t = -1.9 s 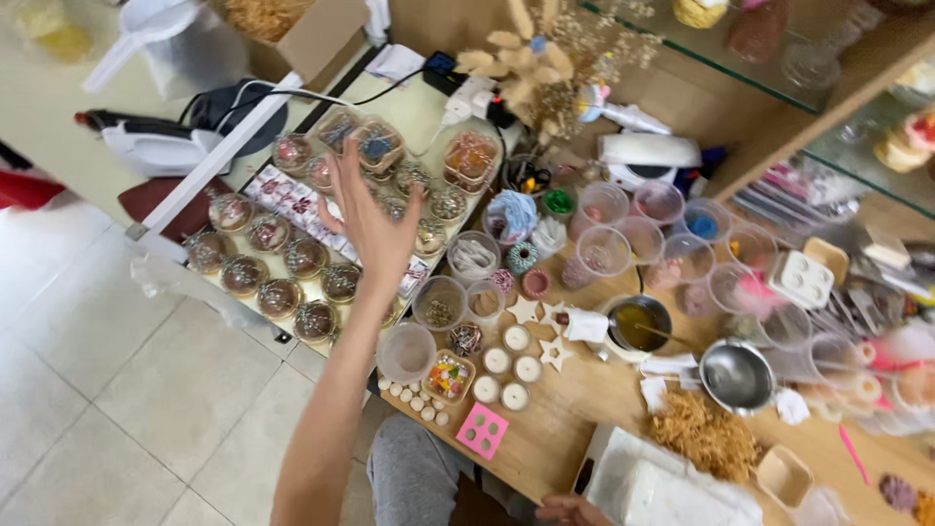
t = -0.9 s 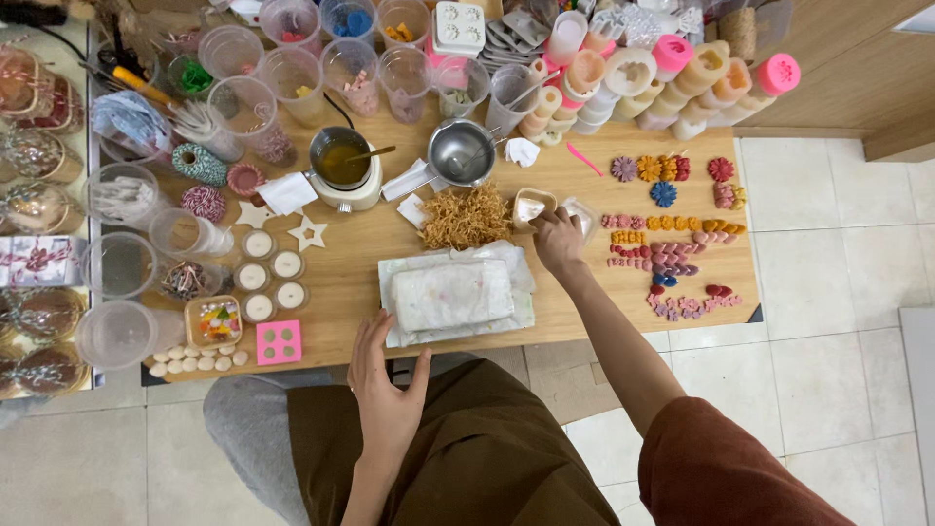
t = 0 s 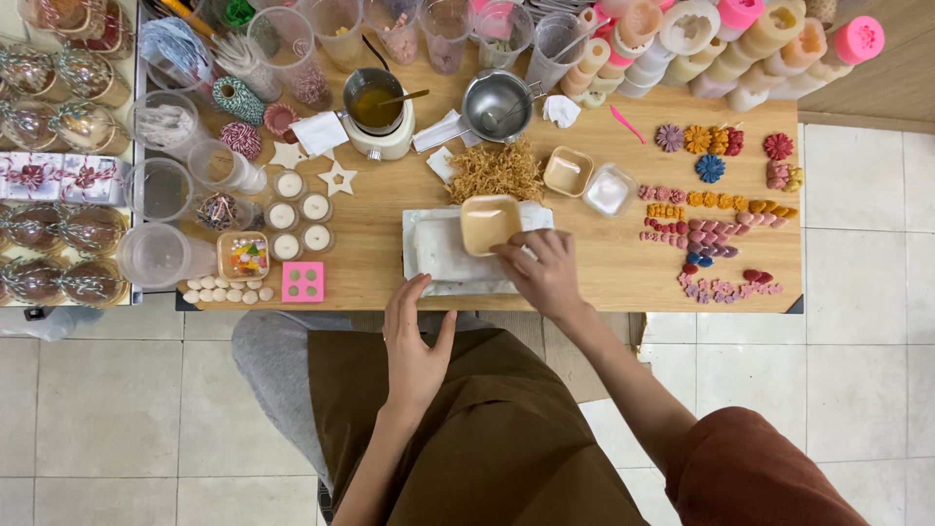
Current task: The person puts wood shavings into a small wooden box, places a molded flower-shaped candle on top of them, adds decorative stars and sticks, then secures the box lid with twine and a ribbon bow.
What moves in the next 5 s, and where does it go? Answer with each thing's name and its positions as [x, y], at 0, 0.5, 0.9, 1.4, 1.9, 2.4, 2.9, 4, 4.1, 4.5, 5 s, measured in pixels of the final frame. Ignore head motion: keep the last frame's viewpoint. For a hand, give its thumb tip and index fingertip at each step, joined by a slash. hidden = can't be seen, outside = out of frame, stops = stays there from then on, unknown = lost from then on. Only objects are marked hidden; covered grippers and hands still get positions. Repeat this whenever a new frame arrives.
small square tan wooden box: [491, 225] [473, 252] stops
clump of golden wood shavings: [513, 169] [513, 169] [513, 169] [512, 170] [542, 149] [555, 145] [608, 117] [625, 117] [633, 116] [774, 89] [774, 98]
left hand: [452, 311]/[426, 277] [437, 320]/[409, 289] [424, 325]/[400, 295] [423, 321]/[399, 290] [436, 324]/[416, 292] [512, 224]/[473, 159] [501, 187]/[503, 187] [512, 174]/[514, 171] [505, 170]/[510, 170] [462, 177]/[466, 177] [465, 192]/[480, 148]
right hand: [500, 259]/[499, 247] [545, 156]/[562, 139] [518, 149]/[529, 152] [525, 177]/[526, 153] [555, 149]/[553, 121] [569, 134]/[552, 118] [615, 103]/[599, 99] [632, 110]/[622, 102] [642, 108]/[629, 101] [783, 81]/[771, 68] [779, 87]/[765, 78]

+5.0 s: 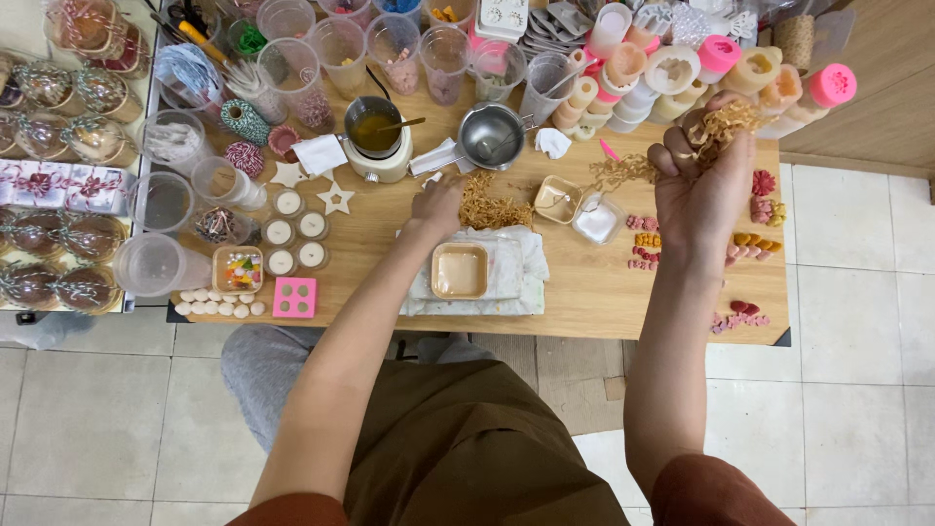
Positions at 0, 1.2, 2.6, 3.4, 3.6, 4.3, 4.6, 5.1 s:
clump of golden wood shavings: [720, 129] [573, 175] [438, 294] [459, 300] [465, 301] [470, 302] [422, 298] [425, 293]
left hand: [451, 216]/[465, 175] [465, 193]/[543, 198] [429, 262]/[409, 222] [442, 261]/[488, 231] [456, 262]/[483, 244] [453, 277]/[473, 260] [409, 263]/[427, 255] [422, 264]/[432, 243]
right hand: [730, 120]/[716, 111] [589, 163]/[574, 160] [440, 273]/[417, 227] [433, 302]/[412, 255] [471, 270]/[447, 232] [480, 281]/[470, 235] [543, 181]/[547, 170] [536, 174]/[539, 171]

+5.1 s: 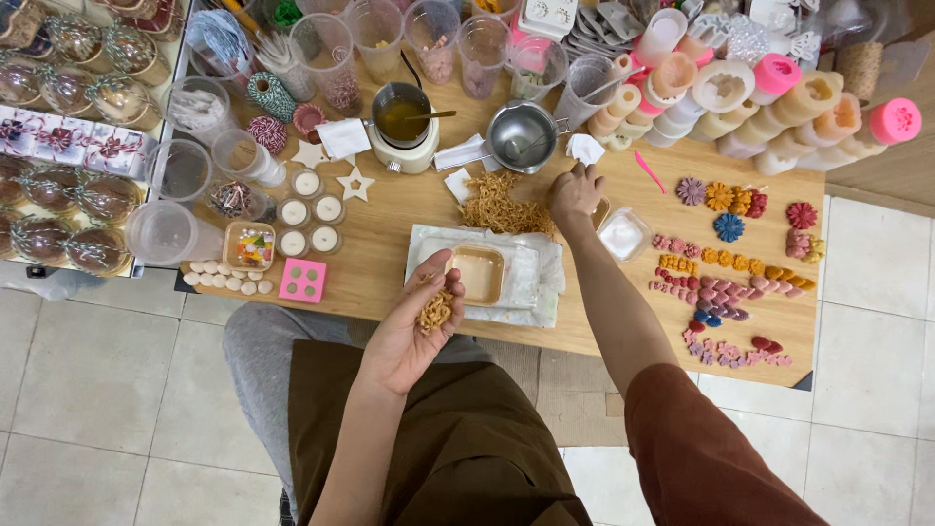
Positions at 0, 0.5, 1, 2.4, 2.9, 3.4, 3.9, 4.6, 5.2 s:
clump of golden wood shavings: [435, 310] [464, 299] [471, 338] [460, 301] [476, 277] [473, 284] [479, 281] [461, 289] [461, 293]
left hand: [436, 280]/[448, 257] [454, 265]/[473, 243] [450, 299]/[478, 276] [445, 273]/[471, 260] [469, 284]/[463, 269] [462, 282]/[460, 269] [458, 281]/[456, 266] [446, 297]/[439, 274] [467, 327]/[450, 298]
right hand: [562, 181]/[566, 178] [518, 282]/[518, 269] [443, 338]/[468, 297] [458, 322]/[465, 288] [475, 299]/[483, 276] [490, 293]/[489, 283] [502, 285]/[501, 276] [473, 297]/[484, 278] [479, 310]/[473, 295]

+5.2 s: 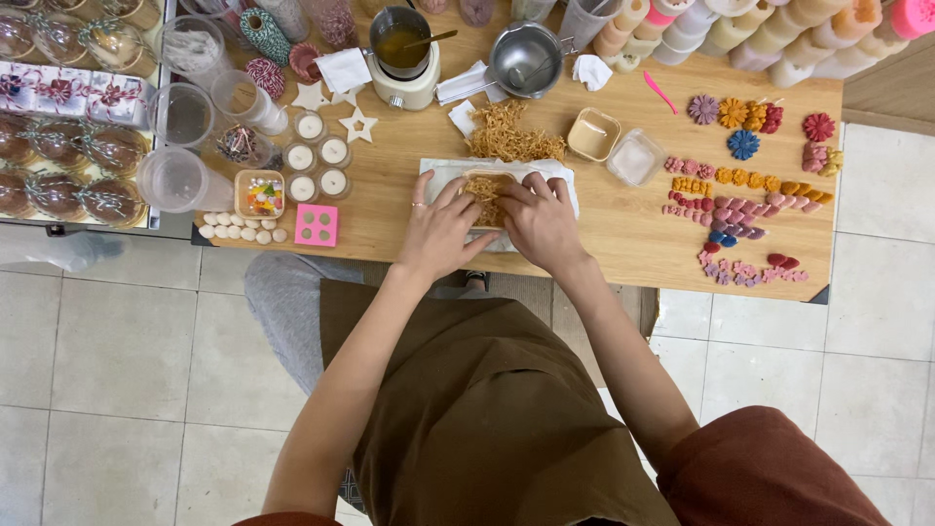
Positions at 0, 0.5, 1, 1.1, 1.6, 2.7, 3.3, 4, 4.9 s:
blue flower-shaped candle: [744, 145] [744, 145] [744, 145] [744, 145] [744, 145] [744, 145] [744, 145] [754, 145] [748, 125]
left hand: [495, 233]/[475, 209] [498, 239]/[479, 202] [498, 233]/[482, 182] [496, 234]/[482, 182] [494, 234]/[475, 193] [595, 260]/[591, 235] [597, 309]/[598, 290] [602, 302]/[604, 280] [586, 301]/[589, 281]
right hand: [506, 214]/[499, 200] [503, 211]/[501, 186] [506, 223]/[500, 203] [503, 224]/[501, 207] [517, 214]/[508, 190] [672, 172]/[676, 159] [767, 162]/[781, 158] [763, 148]/[775, 147] [750, 129]/[763, 126]

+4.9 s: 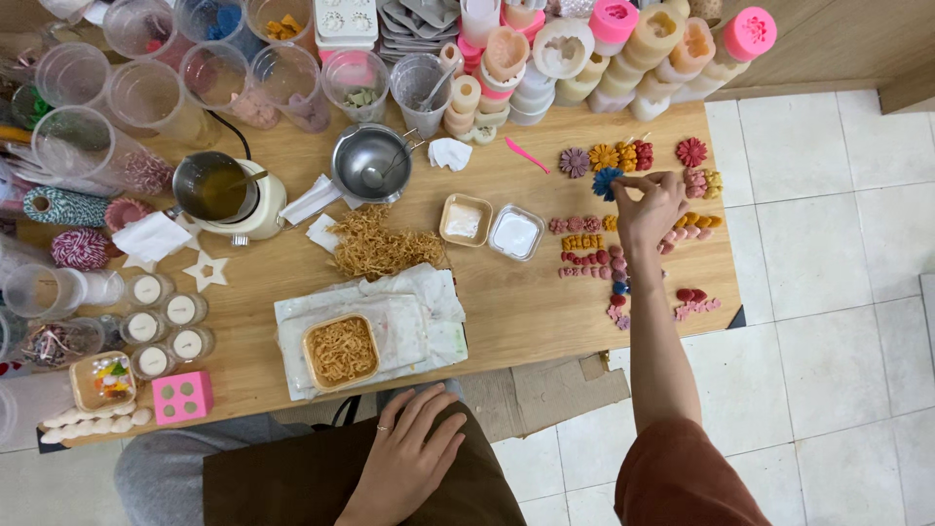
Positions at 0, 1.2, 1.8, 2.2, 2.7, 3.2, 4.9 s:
blue flower-shaped candle: [608, 183] [297, 368] [300, 374] [323, 372] [342, 353] [358, 330] [358, 330]
left hand: [459, 439]/[458, 417] [334, 488]/[330, 472] [315, 486]/[311, 467] [258, 479]/[249, 464] [255, 474]/[249, 460] [91, 341]/[48, 329] [43, 1]/outside
right hand: [612, 185]/[622, 180] [318, 360]/[316, 353] [325, 355]/[323, 337] [276, 370]/[269, 357] [290, 371]/[283, 358] [361, 306]/[358, 291] unknown

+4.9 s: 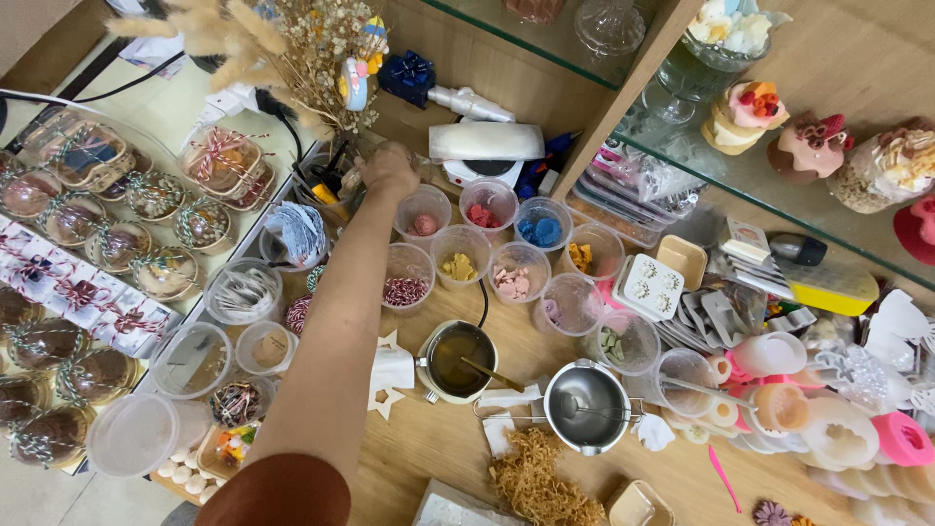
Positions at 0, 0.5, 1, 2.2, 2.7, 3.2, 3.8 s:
bunch of red-and-white twine: hidden [412, 146] [458, 142] [450, 439] [457, 459] [472, 444] [477, 448]
left hand: [415, 171]/[398, 159] [409, 137]/[405, 137] [448, 128]/[442, 128] [433, 445]/[439, 437] [429, 462]/[432, 457] [459, 452]/[462, 439] [467, 456]/[464, 453]

